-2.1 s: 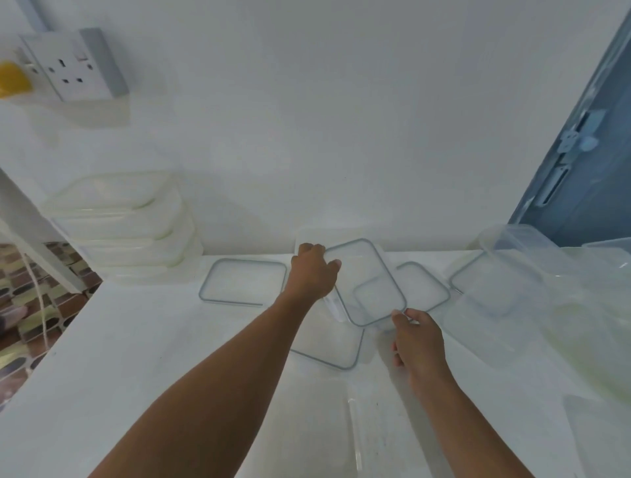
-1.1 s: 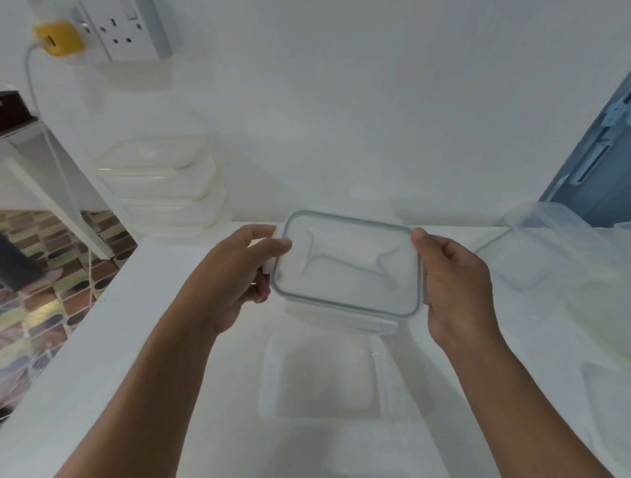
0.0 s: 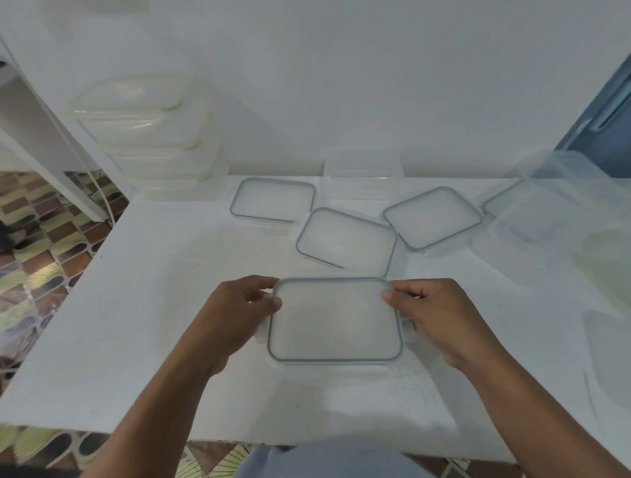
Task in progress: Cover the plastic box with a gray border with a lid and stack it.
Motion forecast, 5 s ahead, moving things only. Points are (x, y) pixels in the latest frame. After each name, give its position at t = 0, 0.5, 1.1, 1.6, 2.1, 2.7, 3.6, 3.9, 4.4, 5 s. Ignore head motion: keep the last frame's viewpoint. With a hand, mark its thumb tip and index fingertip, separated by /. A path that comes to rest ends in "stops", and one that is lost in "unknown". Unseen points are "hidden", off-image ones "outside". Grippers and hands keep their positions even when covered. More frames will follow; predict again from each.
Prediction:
clear lid with gray border: (335, 319) (334, 321) (334, 320) (330, 320) (331, 322) (332, 334) (332, 331) (333, 330) (335, 331) (345, 339)
clear rectangular plastic box: (335, 333) (335, 333) (335, 333) (333, 333) (334, 334) (335, 342) (335, 339) (336, 339) (338, 339) (349, 346)
left hand: (276, 300)/(286, 288) (278, 295)/(286, 284) (303, 293)/(289, 259) (327, 392)/(322, 298) (328, 367)/(322, 300) (317, 423)/(317, 324) (328, 414)/(307, 310) (325, 421)/(315, 307) (319, 403)/(305, 323) (308, 427)/(311, 343)
right hand: (383, 290)/(382, 285) (379, 291)/(380, 277) (366, 290)/(363, 244) (342, 390)/(331, 297) (345, 367)/(336, 299) (364, 373)/(333, 313) (341, 428)/(347, 296) (343, 421)/(343, 294) (356, 420)/(367, 329) (388, 400)/(347, 322)

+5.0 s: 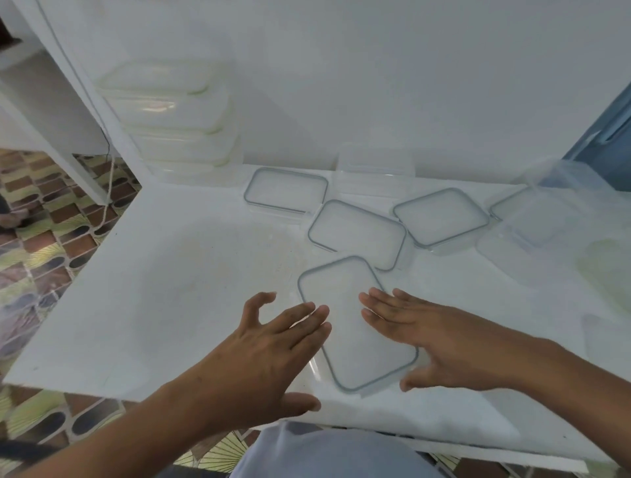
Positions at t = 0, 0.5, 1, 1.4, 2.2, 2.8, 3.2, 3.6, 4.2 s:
clear lid with gray border: (357, 322) (354, 304) (355, 296) (356, 296) (352, 294) (352, 313) (362, 308) stops
clear rectangular plastic box: (357, 331) (354, 315) (355, 307) (356, 307) (352, 303) (351, 321) (361, 317) stops
left hand: (317, 402)/(322, 326) (310, 357)/(346, 339) (327, 353)/(325, 279) (322, 343)/(327, 279) (322, 341)/(319, 299) (331, 385)/(356, 365) (349, 387)/(340, 314) (350, 391)/(340, 312) (344, 376)/(341, 317)
right hand: (395, 382)/(359, 306) (421, 300)/(366, 284) (387, 362)/(381, 274) (390, 360)/(382, 272) (386, 334)/(388, 296) (408, 286)/(388, 268) (367, 394)/(384, 293) (378, 388)/(380, 297) (377, 373)/(384, 304)

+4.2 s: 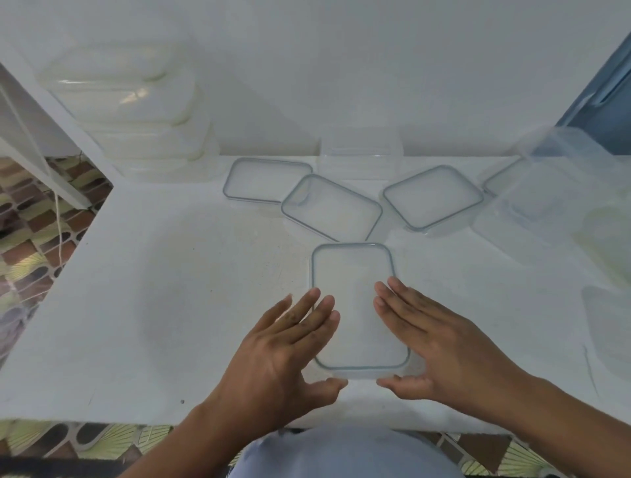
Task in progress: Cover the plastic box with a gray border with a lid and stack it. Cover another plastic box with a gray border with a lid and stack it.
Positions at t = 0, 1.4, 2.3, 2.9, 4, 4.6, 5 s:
clear lid with gray border: (357, 305) (315, 273) (257, 113) (262, 129) (262, 134) stops
clear rectangular plastic box: (357, 314) (315, 282) (257, 122) (261, 138) (263, 148) stops
clear rectangular plastic box: (361, 154) (361, 154) (361, 154) (361, 154) (361, 154) (361, 151) (370, 74)
left hand: (342, 378)/(335, 314) (249, 265)/(250, 264) (214, 145)/(200, 109) (223, 150)/(213, 126) (266, 127)/(267, 144) (331, 146)/(330, 161) (318, 95)/(308, 82)
right hand: (377, 372)/(379, 297) (374, 253)/(396, 279) (298, 110)/(312, 128) (310, 136)/(308, 138) (347, 117)/(348, 131) (391, 140)/(402, 162) (416, 83)/(422, 90)

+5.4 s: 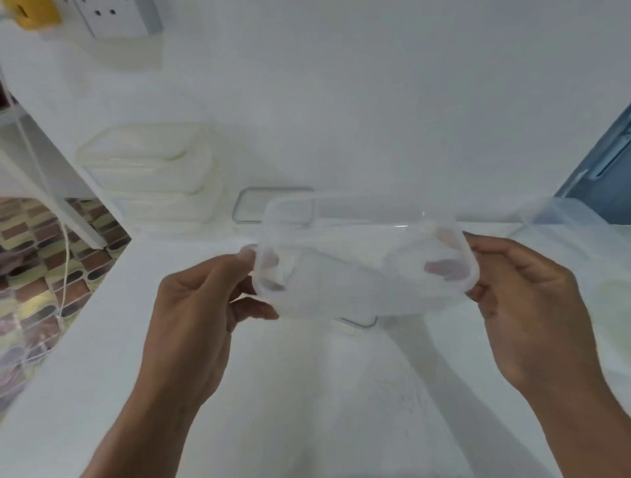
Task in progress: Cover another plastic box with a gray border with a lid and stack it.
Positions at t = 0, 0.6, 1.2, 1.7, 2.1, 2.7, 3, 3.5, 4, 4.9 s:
clear rectangular plastic box: (363, 258) (352, 403) (346, 404) (345, 403) (345, 403) (345, 403) (345, 403) (345, 403) (345, 403) (358, 384)
clear lid with gray border: (333, 290) (333, 290) (333, 290) (333, 290) (337, 287) (329, 278) (342, 268) (347, 380) (347, 394) (358, 370)
left hand: (254, 254)/(279, 268) (278, 361)/(261, 405) (276, 360)/(269, 399) (255, 301)/(257, 336) (290, 264)/(274, 277) (278, 248)/(283, 262) (261, 235)/(274, 258) (270, 355)/(262, 359) (281, 367)/(288, 355) (284, 345)/(299, 334)
right hand: (464, 257)/(448, 242) (423, 365)/(425, 397) (406, 361)/(417, 404) (412, 311)/(416, 344) (372, 292)/(391, 288) (378, 270)/(385, 285) (413, 247)/(419, 272) (414, 344)/(411, 340) (406, 363)/(402, 351) (408, 340)/(392, 328)

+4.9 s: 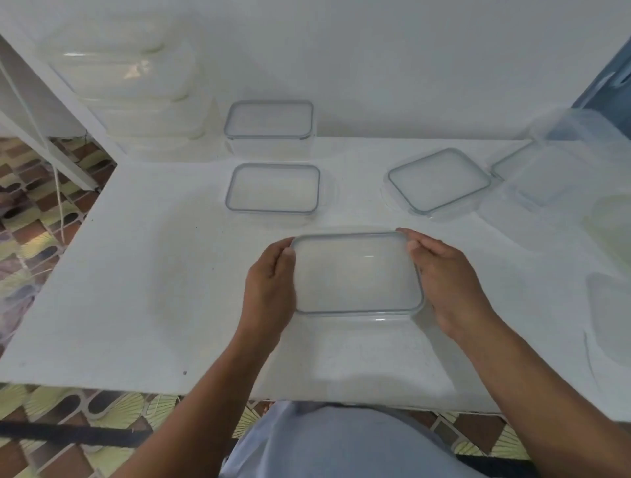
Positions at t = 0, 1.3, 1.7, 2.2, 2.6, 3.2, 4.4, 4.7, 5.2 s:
clear rectangular plastic box: (357, 286) (355, 272) (355, 273) (354, 274) (361, 274) (359, 268) (363, 269) (366, 270) (367, 253)
clear lid with gray border: (357, 273) (356, 257) (355, 258) (355, 261) (362, 265) (361, 256) (363, 258) (367, 259) (368, 241)
left hand: (285, 250)/(300, 241) (350, 319)/(344, 228) (347, 309)/(340, 232) (347, 318)/(345, 237) (355, 345)/(345, 279) (362, 333)/(347, 240) (349, 324)/(354, 239) (352, 333)/(346, 280) (341, 281)/(331, 228)
right hand: (406, 245)/(392, 232) (368, 316)/(366, 231) (364, 303)/(368, 234) (371, 309)/(363, 233) (417, 247)/(357, 230) (394, 276)/(378, 224) (390, 319)/(381, 252) (435, 284)/(391, 243) (403, 264)/(398, 212)

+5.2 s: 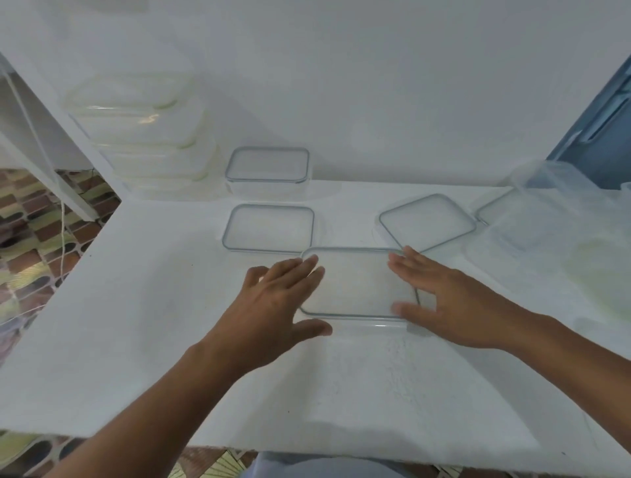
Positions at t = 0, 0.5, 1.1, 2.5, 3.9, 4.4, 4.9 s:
clear rectangular plastic box: (358, 294) (359, 294) (356, 293) (362, 294) (361, 293) (355, 299) (356, 308)
clear lid with gray border: (358, 283) (359, 282) (356, 282) (363, 284) (361, 284) (355, 289) (356, 299)
left hand: (331, 323)/(323, 269) (323, 331)/(323, 270) (316, 328)/(305, 291) (359, 349)/(369, 320) (337, 340)/(315, 304) (318, 343)/(317, 297) (287, 282)/(306, 258)
right hand: (392, 306)/(387, 255) (392, 335)/(384, 259) (389, 322)/(395, 275) (402, 267)/(381, 244) (382, 345)/(390, 305) (373, 362)/(378, 314) (332, 367)/(329, 332)

